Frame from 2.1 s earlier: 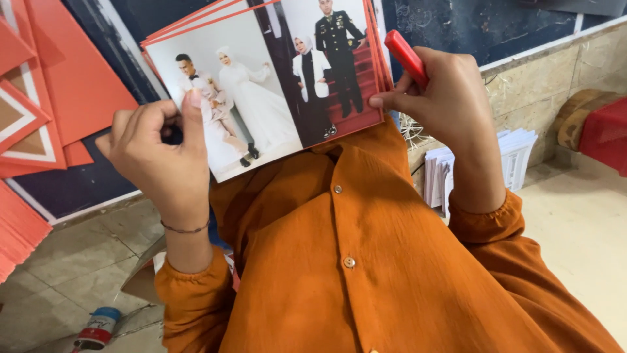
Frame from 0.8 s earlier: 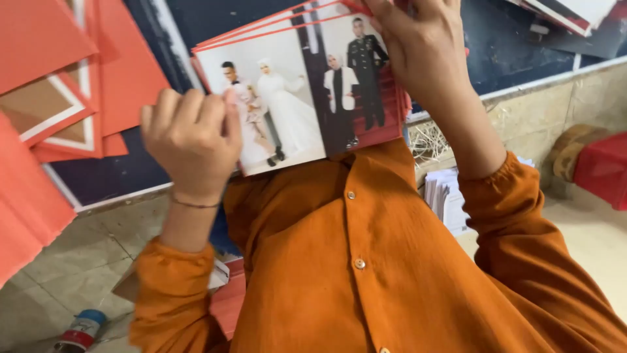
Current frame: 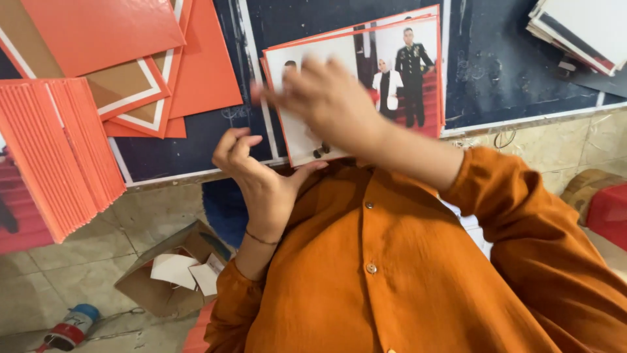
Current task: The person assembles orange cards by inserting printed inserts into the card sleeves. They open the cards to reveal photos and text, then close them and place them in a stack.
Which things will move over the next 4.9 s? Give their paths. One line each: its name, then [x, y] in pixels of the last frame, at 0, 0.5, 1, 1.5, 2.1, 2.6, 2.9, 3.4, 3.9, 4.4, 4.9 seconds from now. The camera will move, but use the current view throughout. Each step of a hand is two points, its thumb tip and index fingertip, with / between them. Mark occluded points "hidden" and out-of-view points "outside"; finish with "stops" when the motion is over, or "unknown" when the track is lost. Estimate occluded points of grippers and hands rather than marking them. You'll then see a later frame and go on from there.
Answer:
red utility knife: [269, 95] [401, 127] [422, 101] [425, 99] [483, 64] [286, 77] [331, 98] [580, 107] [368, 123] [429, 124] [553, 19]
orange wedding photo invitation: [358, 90] [359, 99] [358, 98] [362, 98] [356, 96] [360, 88] [359, 84] [381, 83] [363, 85] [363, 78] [454, 40]
orange card backing with brown panel: hidden hidden hidden hidden hidden hidden hidden hidden hidden outside [370, 81]
left hand: [324, 162]/[255, 138] [376, 167]/[378, 108] [355, 155]/[366, 119] [355, 149]/[362, 125] [281, 151]/[279, 176] [291, 150]/[273, 147] [302, 150]/[268, 128] [350, 176]/[322, 112] outside outside [336, 86]/[337, 63]
right hand: [289, 98]/[262, 82] [411, 132]/[408, 113] [391, 124]/[423, 84] [388, 124]/[427, 82] [465, 90]/[494, 39] [297, 102]/[288, 70] [355, 126]/[341, 95] [548, 117]/[563, 93] [361, 140]/[360, 109] [429, 117]/[422, 119] [532, 27]/[570, 2]

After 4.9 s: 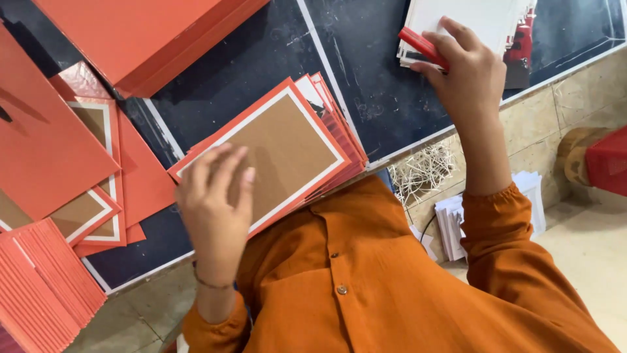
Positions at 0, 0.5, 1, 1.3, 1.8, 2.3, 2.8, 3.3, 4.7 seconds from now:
red utility knife: [424, 48] [385, 124] [329, 230] [319, 241] [331, 208] [549, 131] [523, 162] [478, 142] [415, 112]
orange card backing with brown panel: [266, 159] [263, 155] [279, 143] stops
folded wedding photo insert: [465, 22] [573, 12] [300, 107] [288, 119] [341, 161] [228, 195] [170, 212] [229, 210] [274, 177]
white tape backing strip: hidden hidden hidden hidden [290, 230] [448, 107] [425, 117] hidden hidden
left hand: [246, 167]/[241, 149] [266, 172]/[262, 149] [301, 180]/[306, 214] [289, 195]/[294, 229] [279, 233]/[310, 222] [191, 207]/[179, 207] [123, 296]/[115, 260] [209, 277]/[219, 258] [178, 238]/[223, 201]
right hand: [412, 58]/[431, 33] [557, 17]/[545, 16] [335, 197]/[335, 191] [322, 204]/[320, 198] [293, 247]/[305, 236] [521, 122]/[530, 133] [500, 152]/[507, 154] [471, 153]/[480, 152] [369, 125]/[386, 100]

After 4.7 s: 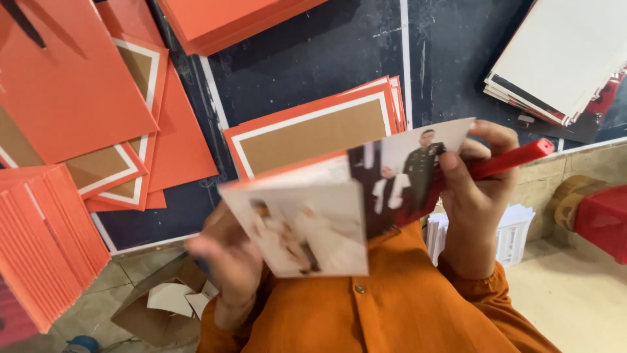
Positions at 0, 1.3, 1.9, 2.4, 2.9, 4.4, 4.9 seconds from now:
red utility knife: [505, 162] [408, 148] [411, 142] [422, 138] [413, 138] [447, 160] [435, 154]
orange card backing with brown panel: [313, 142] [313, 142] [313, 142] [313, 142] [313, 142] [307, 156] [309, 152]
folded wedding photo insert: [353, 201] [323, 154] [323, 151] [325, 156] [325, 155] [323, 161] [322, 160]
left hand: [235, 243]/[272, 201] [248, 171]/[242, 194] [252, 166]/[246, 186] [249, 159]/[246, 182] [250, 157]/[248, 181] [254, 158]/[243, 187] [255, 156]/[243, 184]
right hand: [447, 160]/[473, 138] [392, 126]/[397, 105] [393, 122]/[397, 100] [394, 119]/[400, 103] [395, 119]/[396, 101] [402, 175]/[407, 173] [399, 175]/[410, 179]

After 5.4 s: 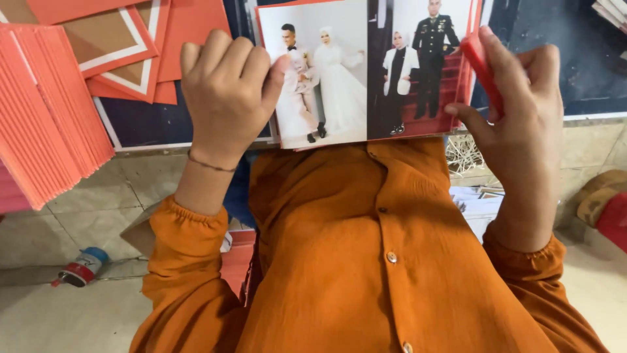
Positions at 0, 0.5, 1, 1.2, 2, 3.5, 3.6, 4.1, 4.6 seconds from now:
red utility knife: [483, 75] [444, 11] [400, 32] [370, 83] [409, 52] [390, 10] [388, 9] [419, 10] [276, 32]
orange card backing with brown panel: [366, 71] [359, 71] [362, 67] [359, 68] [334, 53] [347, 86] [347, 86] [364, 70] [362, 72]
folded wedding photo insert: [366, 71] [365, 69] [362, 66] [358, 67] [376, 44] [349, 83] [349, 83] [362, 68] [357, 72]
left hand: [288, 59]/[253, 77] [280, 49]/[254, 79] [268, 42]/[255, 83] [268, 42]/[252, 86] [371, 53]/[340, 96] [259, 95]/[262, 126] [257, 94]/[260, 126] [273, 53]/[263, 81] [294, 142]/[267, 123]
right hand: [448, 103]/[490, 44] [479, 25]/[443, 2] [420, 51]/[397, 29] [395, 75]/[349, 68] [410, 51]/[396, 58] [434, 56]/outside [432, 51]/outside [448, 40]/outside [317, 38]/[270, 23]

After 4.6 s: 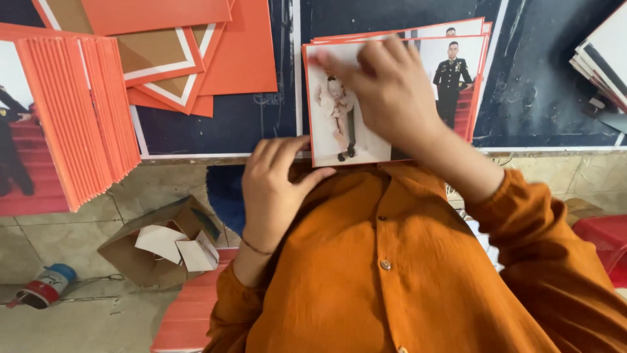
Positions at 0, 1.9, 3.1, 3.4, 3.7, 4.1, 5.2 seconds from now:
red utility knife: [323, 62] hidden [618, 171] [445, 111] [424, 121] [438, 129] outside
folded wedding photo insert: [394, 101] [397, 95] [422, 100] [407, 99] [397, 100] [395, 93] [441, 145]
orange card backing with brown panel: hidden hidden hidden hidden hidden outside [455, 81]
folded wedding photo insert: hidden hidden hidden outside outside outside [625, 51]
left hand: [328, 159]/[305, 141] [324, 154]/[306, 134] [383, 187]/[353, 110] [394, 50]/[392, 27] outside outside [388, 155]/[406, 79]

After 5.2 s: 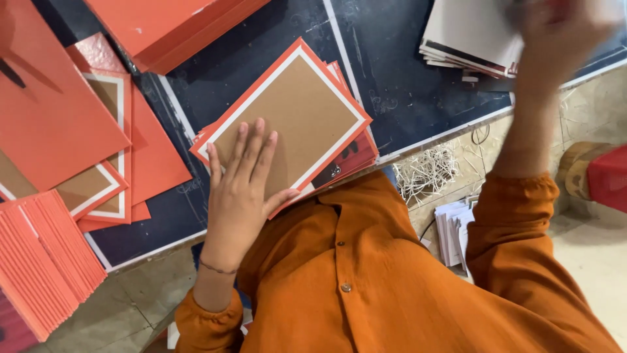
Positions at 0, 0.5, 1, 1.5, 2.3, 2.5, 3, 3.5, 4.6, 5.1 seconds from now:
red utility knife: [558, 10] [353, 229] [320, 225] [332, 195] [539, 150] [530, 166] [479, 157] [333, 159] [523, 223] [474, 138]
orange card backing with brown panel: [282, 127] [241, 162] [241, 162] [241, 162] [241, 162] [241, 162] [241, 162] [241, 162] [279, 156] [263, 121]
folded wedding photo insert: [480, 24] [297, 113] [314, 97] [349, 144] [206, 166] [208, 170] [230, 178] [281, 245] [412, 264] [306, 155]
white tape backing strip: hidden hidden hidden [299, 204] [529, 87] [453, 100] hidden hidden hidden hidden
left hand: [300, 191]/[274, 131] [301, 179]/[309, 148] [296, 172]/[306, 192] [309, 224]/[312, 192] [163, 188]/[157, 192] [158, 192]/[140, 183] [243, 227]/[237, 247] [310, 164]/[300, 105] [276, 110]/[263, 110] [195, 213]/[212, 173]
right hand: outside/[557, 17] [344, 209]/[343, 182] [310, 193]/[317, 194] [294, 229]/[312, 222] [523, 135]/[530, 148] [522, 148]/[522, 154] [461, 176]/[459, 179] [313, 171]/[316, 140] [518, 251]/[503, 227] [422, 139]/[432, 114]

